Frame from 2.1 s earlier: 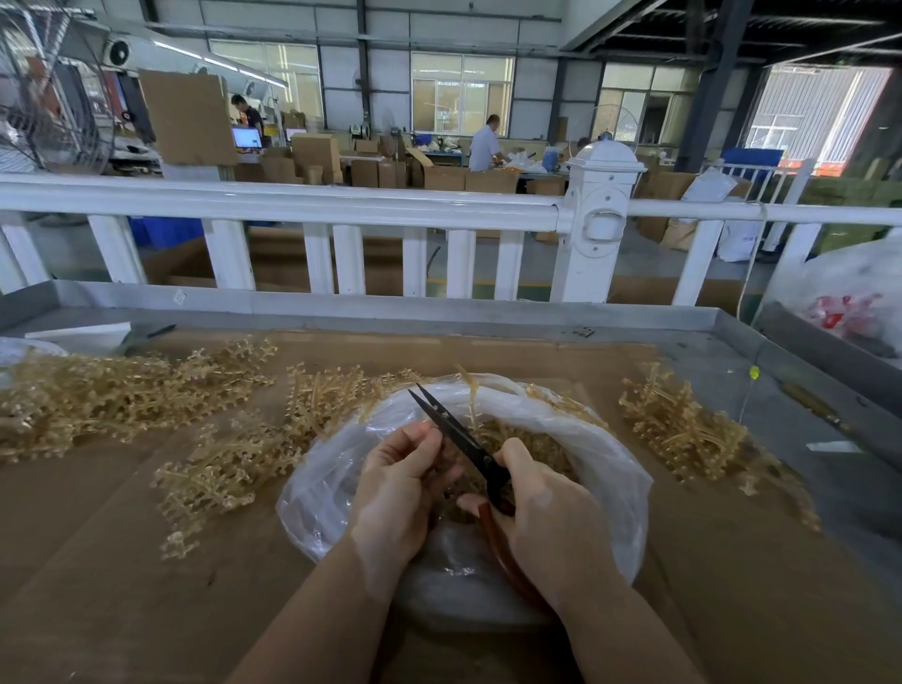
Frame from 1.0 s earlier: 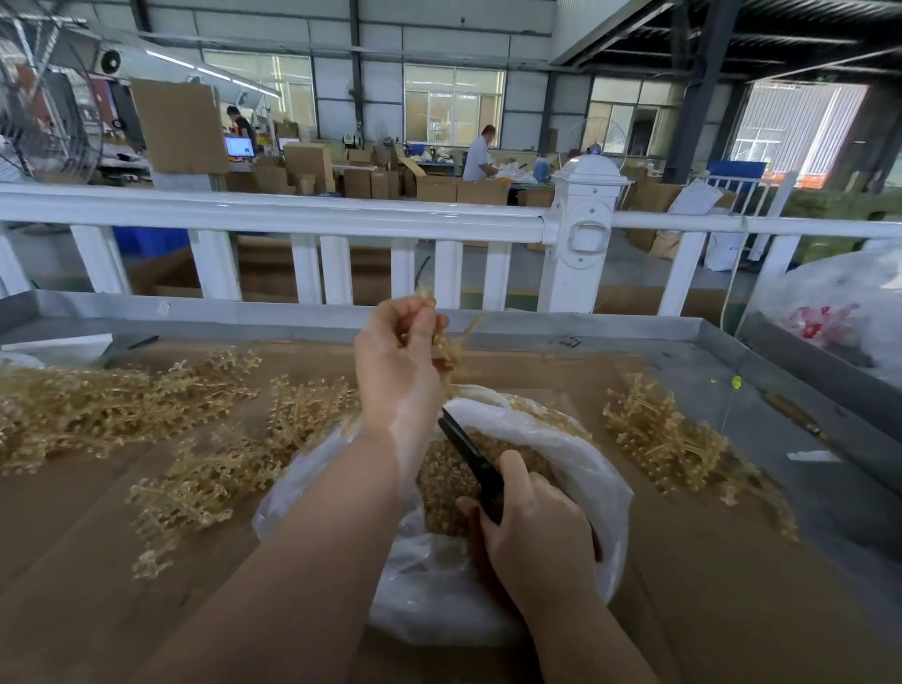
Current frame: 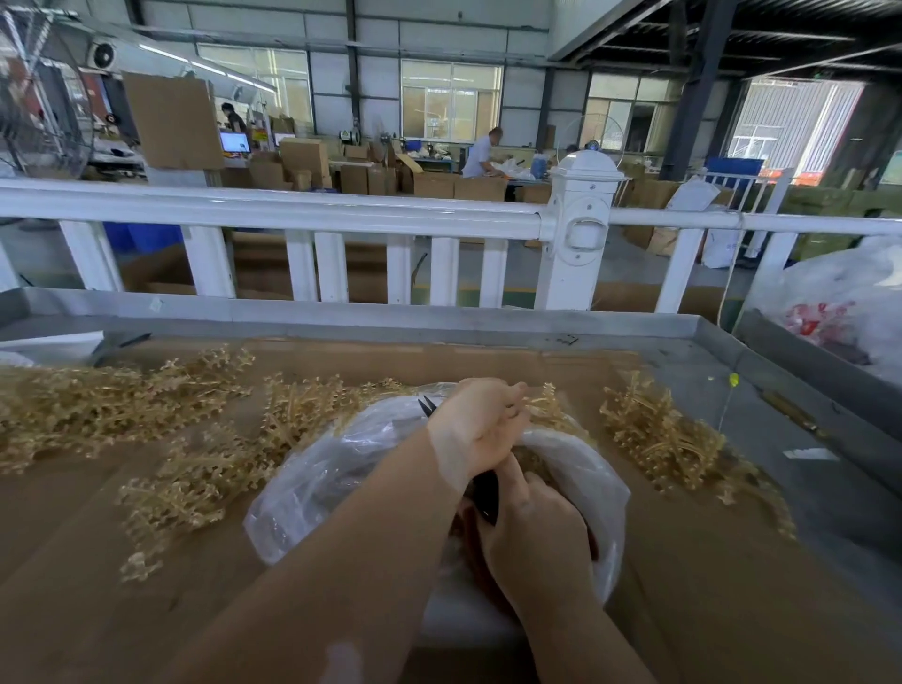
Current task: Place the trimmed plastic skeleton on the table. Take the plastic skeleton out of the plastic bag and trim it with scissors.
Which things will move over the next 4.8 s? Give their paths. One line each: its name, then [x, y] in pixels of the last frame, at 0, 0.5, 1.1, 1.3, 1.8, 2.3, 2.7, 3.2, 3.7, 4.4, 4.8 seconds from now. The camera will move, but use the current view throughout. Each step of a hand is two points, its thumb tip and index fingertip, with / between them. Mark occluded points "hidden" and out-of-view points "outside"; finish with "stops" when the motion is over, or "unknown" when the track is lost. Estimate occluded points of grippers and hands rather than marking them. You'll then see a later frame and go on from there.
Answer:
black scissors with red-brown handles: [485, 491] [483, 479] [482, 481] [482, 481] [485, 478] [488, 472] stops
golden plastic branch skeleton: hidden hidden [290, 399] [305, 366] [423, 439] [420, 442] [413, 448] [412, 465] [425, 476] [422, 470] [410, 462]
left hand: [520, 400]/[525, 392] [342, 371]/[350, 369] [296, 394]/[309, 371] [336, 362]/[313, 323] [417, 438]/[387, 407] [408, 437]/[394, 429] [382, 426]/[388, 422] [415, 432]/[430, 429] [454, 475]/[440, 461] [450, 483]/[419, 449] [432, 463]/[407, 439]
right hand: [459, 532]/[486, 474] [452, 486]/[483, 457] [450, 492]/[480, 473] [450, 494]/[480, 473] [458, 502]/[484, 473] [467, 496]/[487, 468] [467, 506]/[490, 475] [466, 493]/[488, 467] [472, 496]/[489, 470] [467, 492]/[486, 463] [462, 490]/[490, 466]

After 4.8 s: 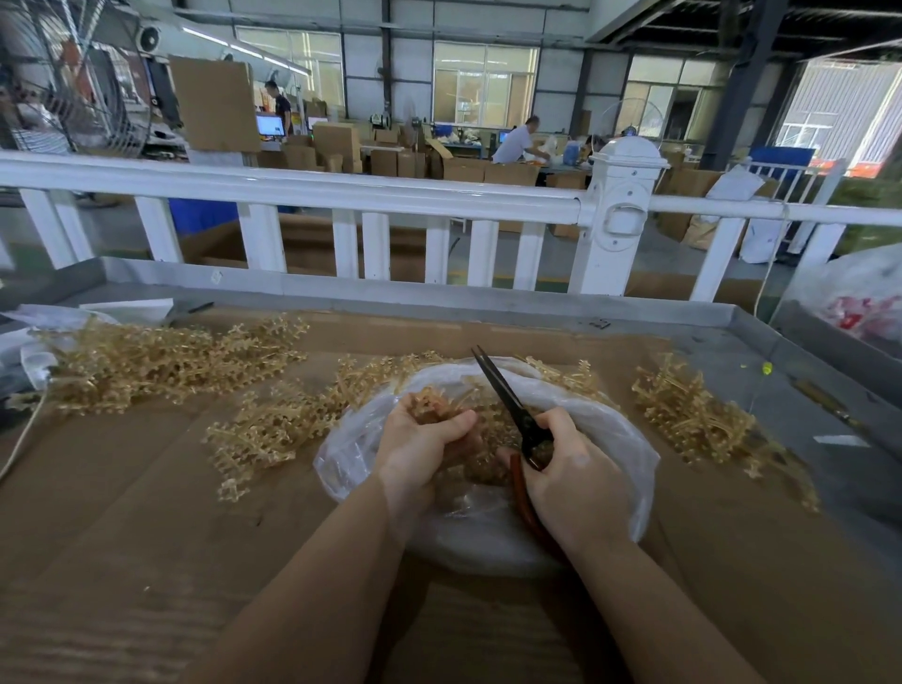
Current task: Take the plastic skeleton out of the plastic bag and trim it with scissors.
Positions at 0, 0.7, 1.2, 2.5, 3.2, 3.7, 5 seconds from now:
black scissors with red-brown handles: [530, 430] [535, 400] [532, 402] [510, 438] [511, 436] [509, 436] [507, 430]
golden plastic branch skeleton: [457, 420] [481, 386] [488, 402] [436, 382] [442, 383] stops
left hand: [477, 422]/[454, 400] [497, 420]/[480, 389] [507, 424]/[499, 417] [460, 402]/[458, 397] [469, 407]/[467, 400] [474, 402]/[468, 398] [474, 412]/[473, 403]
right hand: [504, 448]/[530, 427] [507, 404]/[524, 383] [504, 416]/[523, 383] [476, 452]/[504, 435] [477, 448]/[509, 439] [479, 447]/[512, 433] [500, 449]/[508, 427]

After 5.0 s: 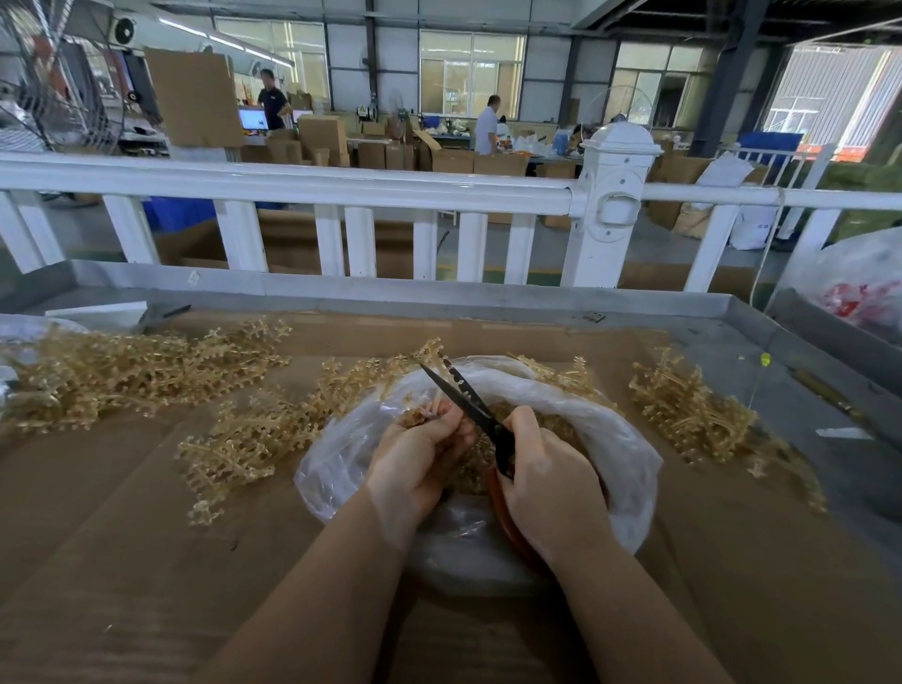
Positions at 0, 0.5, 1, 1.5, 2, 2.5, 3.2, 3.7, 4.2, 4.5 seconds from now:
golden plastic branch skeleton: [434, 388] [433, 390] [437, 392] [436, 392] [437, 398] [444, 407] [444, 406] [448, 418] stops
left hand: [465, 418]/[463, 409] [463, 411]/[463, 395] [457, 413]/[455, 406] [456, 414]/[458, 409] [453, 404]/[455, 396] [465, 417]/[467, 410] [464, 410]/[463, 402] [467, 418]/[470, 410] stops

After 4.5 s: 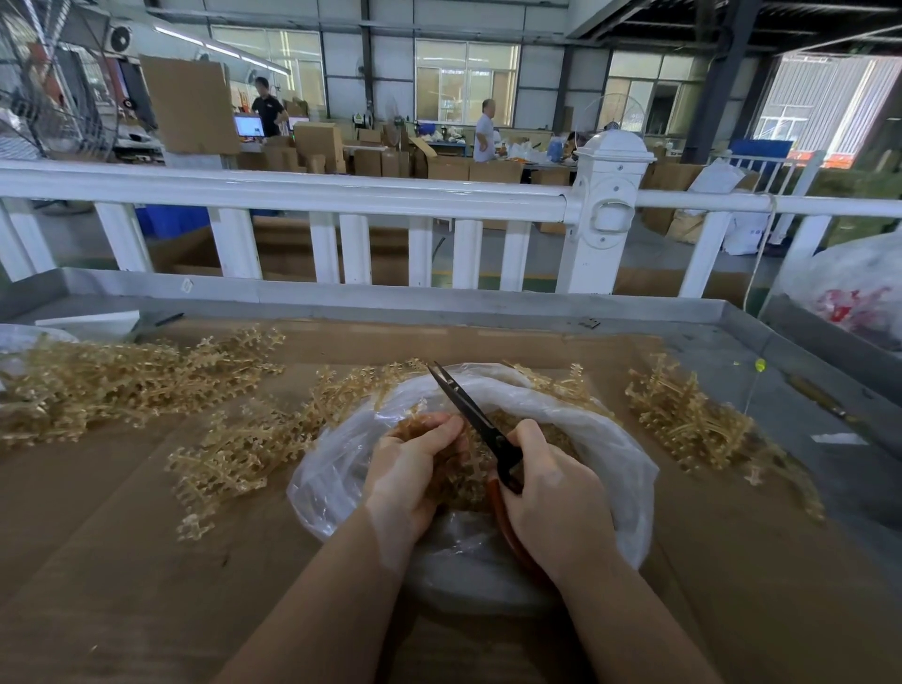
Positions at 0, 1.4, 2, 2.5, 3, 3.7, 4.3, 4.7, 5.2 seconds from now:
golden plastic branch skeleton: [443, 430] [437, 426] [423, 414] [414, 401] [408, 393] [410, 398] [413, 394] [417, 396] [420, 400]
left hand: [467, 428]/[457, 427] [478, 433]/[471, 429] [431, 417]/[446, 402] [451, 424]/[443, 403] [441, 422]/[425, 404] [447, 424]/[429, 417] [443, 427]/[426, 408] [438, 426]/[418, 413] [450, 433]/[432, 413]
right hand: [489, 472]/[502, 450] [493, 466]/[509, 441] [475, 475]/[500, 455] [482, 482]/[502, 453] [477, 475]/[505, 441] [477, 480]/[501, 449] [468, 489]/[488, 450] stops

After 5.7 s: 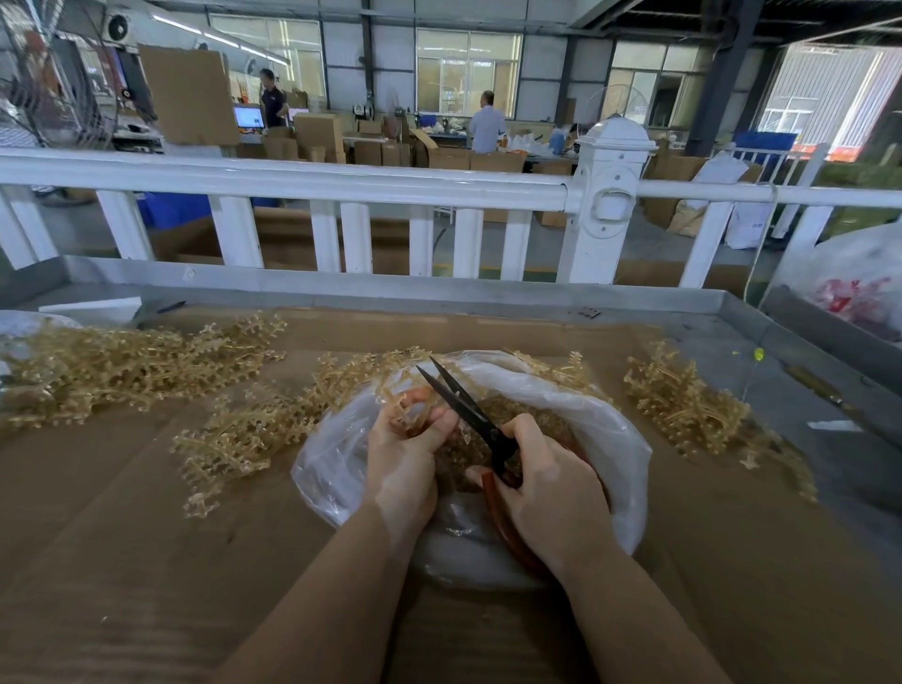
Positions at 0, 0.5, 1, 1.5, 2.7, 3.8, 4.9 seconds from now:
golden plastic branch skeleton: [416, 386] [412, 387] [417, 392] [422, 392] [433, 394] [439, 404] [444, 408]
left hand: [453, 421]/[438, 395] [449, 416]/[447, 401] [451, 423]/[467, 412] [449, 425]/[458, 412] [451, 413]/[449, 408] [440, 407]/[446, 404] [454, 410]/[466, 406]

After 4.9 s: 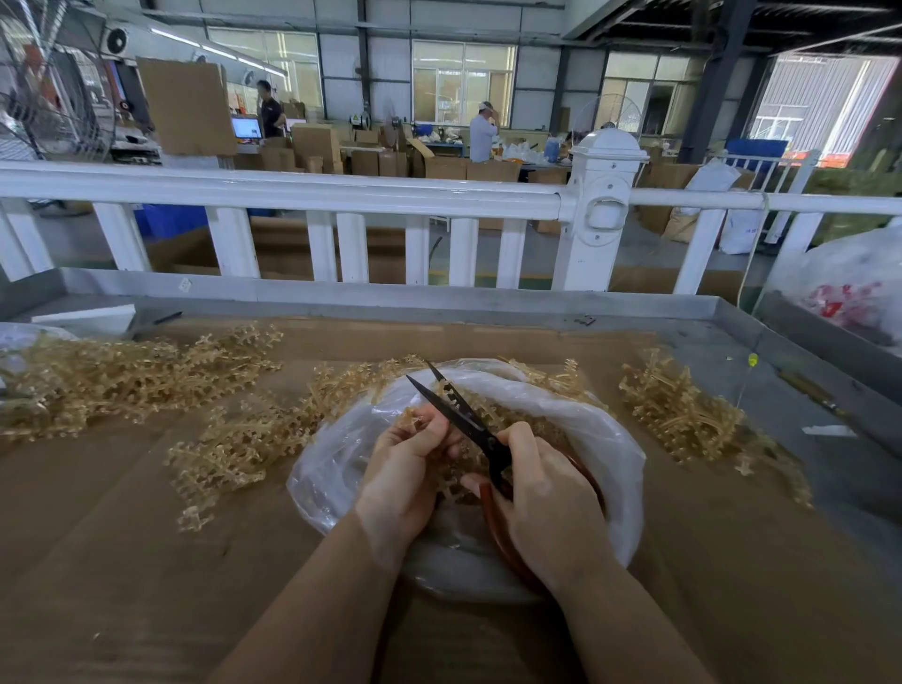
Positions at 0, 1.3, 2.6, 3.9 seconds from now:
left hand: [450, 419]/[462, 415] [421, 403]/[436, 402] [435, 417]/[434, 407] [444, 419]/[444, 407]

